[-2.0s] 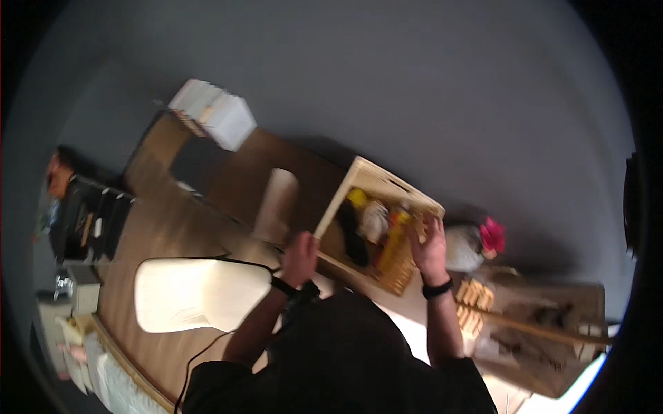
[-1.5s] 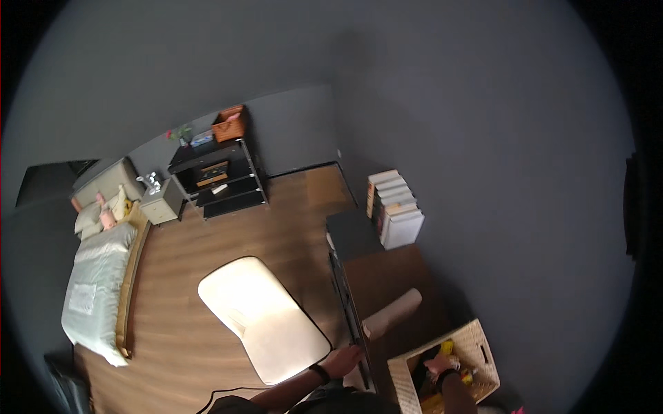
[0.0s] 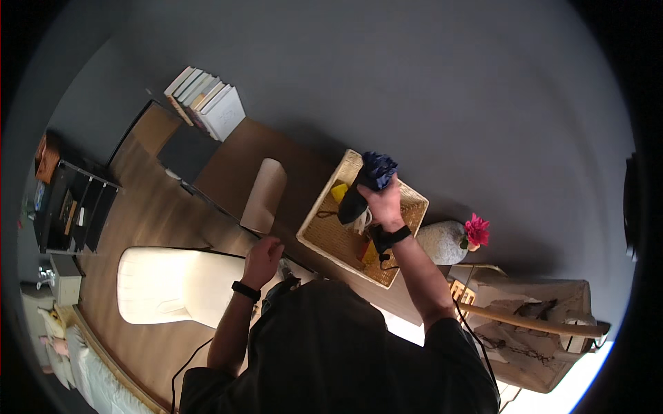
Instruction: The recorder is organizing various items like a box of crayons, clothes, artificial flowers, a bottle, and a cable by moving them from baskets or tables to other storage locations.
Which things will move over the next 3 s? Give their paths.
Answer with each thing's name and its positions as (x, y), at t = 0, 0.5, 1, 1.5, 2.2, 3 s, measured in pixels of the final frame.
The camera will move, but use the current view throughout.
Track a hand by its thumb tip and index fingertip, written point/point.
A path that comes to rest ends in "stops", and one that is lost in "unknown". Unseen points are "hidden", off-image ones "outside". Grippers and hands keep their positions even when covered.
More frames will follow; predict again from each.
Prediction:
folded dark blue umbrella: (367, 184) (411, 222) (357, 256) (239, 345) outside (105, 384)
left hand: (280, 247)/(276, 241) (333, 250)/(325, 234) (341, 296)/(322, 280) (260, 369)/(246, 364) outside (118, 386)/(125, 388)
right hand: (360, 185)/(373, 166) (412, 221)/(427, 191) (351, 273)/(358, 240) (235, 360)/(221, 337) outside/(183, 410) (103, 360)/(102, 355)

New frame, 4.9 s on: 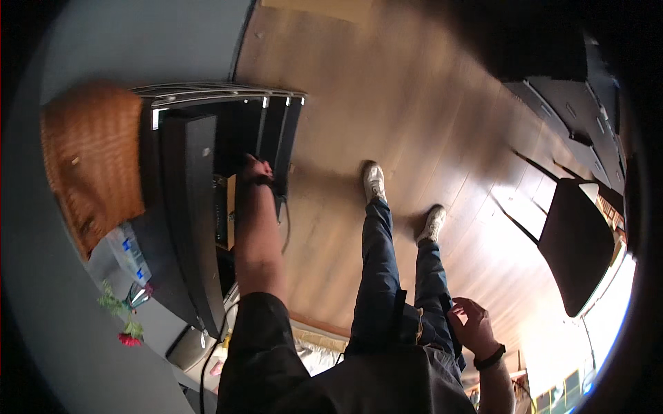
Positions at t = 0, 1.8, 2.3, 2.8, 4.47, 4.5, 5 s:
left hand: (243, 152)/(261, 161) (383, 328)/(380, 326) (415, 343)/(410, 339) (487, 338)/(485, 341) (624, 220)/(625, 217) (625, 216)/(626, 213) (621, 160)/(621, 149)
right hand: (456, 313)/(457, 300) (488, 357)/(488, 351) (497, 372)/(498, 368) (555, 335)/(555, 332) unknown

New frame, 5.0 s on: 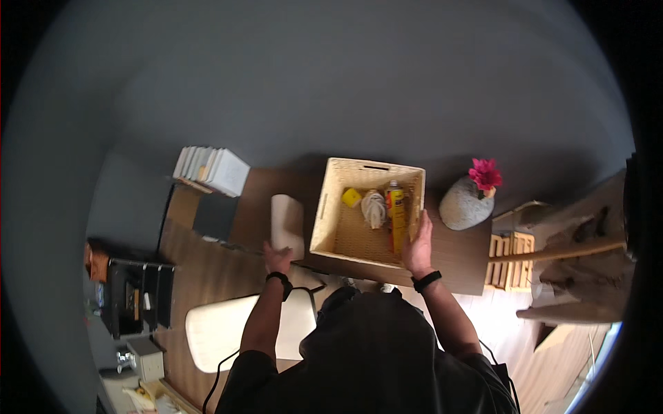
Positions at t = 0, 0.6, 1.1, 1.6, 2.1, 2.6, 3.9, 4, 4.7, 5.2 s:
white handheld steam iron with cord: (374, 208) (374, 208) (374, 208) (374, 208) (371, 208) (358, 210) (363, 192) (364, 195) (280, 351) outside
beige paper roll: (287, 226) (279, 200) (285, 191) stops
left hand: (291, 249)/(266, 241) (276, 219)/(262, 213) (282, 223)/(262, 216) (295, 278)/(283, 277) (288, 284)/(285, 285) (294, 273)/(291, 274) (317, 239)/(317, 233) (323, 243)/(323, 236) (307, 344)/(313, 336) outside
right hand: (410, 234)/(426, 210) (410, 234)/(423, 213) (405, 227)/(417, 203) (385, 218)/(392, 208) (391, 216)/(395, 206) (379, 197)/(385, 199) (417, 197)/(419, 199) (415, 201)/(417, 202) (318, 340)/(321, 327) outside

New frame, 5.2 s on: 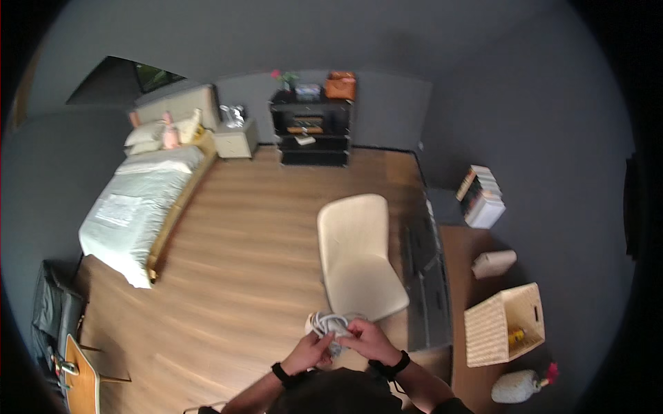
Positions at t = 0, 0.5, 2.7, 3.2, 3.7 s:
white handheld steam iron with cord: (328, 330) (209, 326) (264, 140) (262, 145) (289, 124)
left hand: (331, 332)/(333, 341) (214, 327)/(218, 323) (275, 109)/(277, 111) (278, 106)/(279, 108) (291, 100)/(294, 100)
right hand: (340, 339)/(348, 337) (217, 335)/(227, 327) (328, 173)/(326, 175) (306, 234)/(304, 236) (308, 188)/(307, 189)

